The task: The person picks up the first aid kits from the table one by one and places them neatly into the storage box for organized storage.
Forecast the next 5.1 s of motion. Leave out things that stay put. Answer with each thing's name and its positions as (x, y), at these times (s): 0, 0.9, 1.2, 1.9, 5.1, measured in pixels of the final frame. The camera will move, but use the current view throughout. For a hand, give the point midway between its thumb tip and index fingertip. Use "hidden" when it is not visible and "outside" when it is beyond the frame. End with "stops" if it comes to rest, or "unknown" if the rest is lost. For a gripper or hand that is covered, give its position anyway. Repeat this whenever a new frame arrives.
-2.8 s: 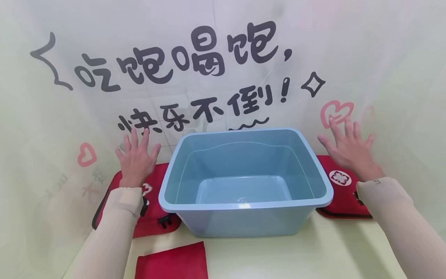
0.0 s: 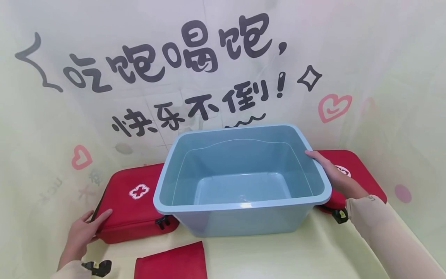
red fabric first aid case with zipper: (138, 201) (138, 201) (138, 201) (138, 202) (147, 151)
left hand: (94, 209) (93, 222) unknown

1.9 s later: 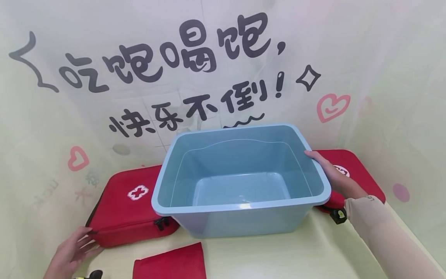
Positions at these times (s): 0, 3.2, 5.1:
red fabric first aid case with zipper: (136, 203) (146, 151) (213, 154)
left hand: (87, 225) (81, 170) (149, 150)

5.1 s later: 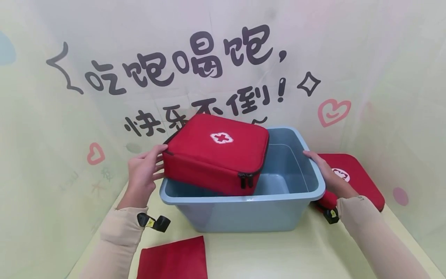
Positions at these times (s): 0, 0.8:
red fabric first aid case with zipper: (217, 153) (234, 185)

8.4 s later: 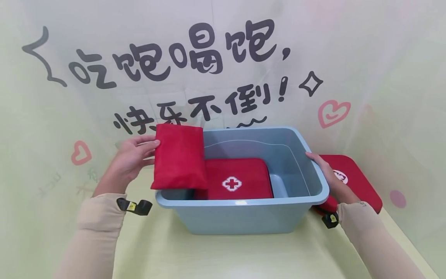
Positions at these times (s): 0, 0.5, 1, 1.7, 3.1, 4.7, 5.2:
flat red soft pouch: (179, 157) (188, 157) (194, 156) (189, 170) stops
left hand: (154, 139) (163, 138) (170, 137) (167, 138) (167, 155) stops
right hand: (296, 154) (296, 154) (296, 154) (296, 154) (296, 155) (355, 189) (353, 193)

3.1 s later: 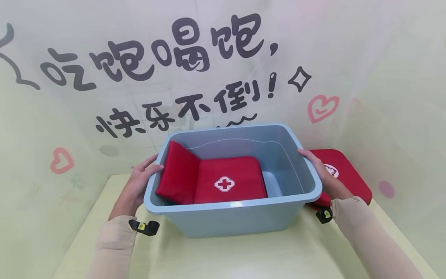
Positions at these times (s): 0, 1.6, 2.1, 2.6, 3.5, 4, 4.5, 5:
red hard-shell first aid case with black handle: (332, 177) (332, 177) (331, 180) (330, 180) (343, 153) (350, 133) (342, 123) (309, 122)
right hand: (287, 153) (345, 183) (344, 187) (349, 179) (362, 160) (366, 141) (360, 130) (330, 127)

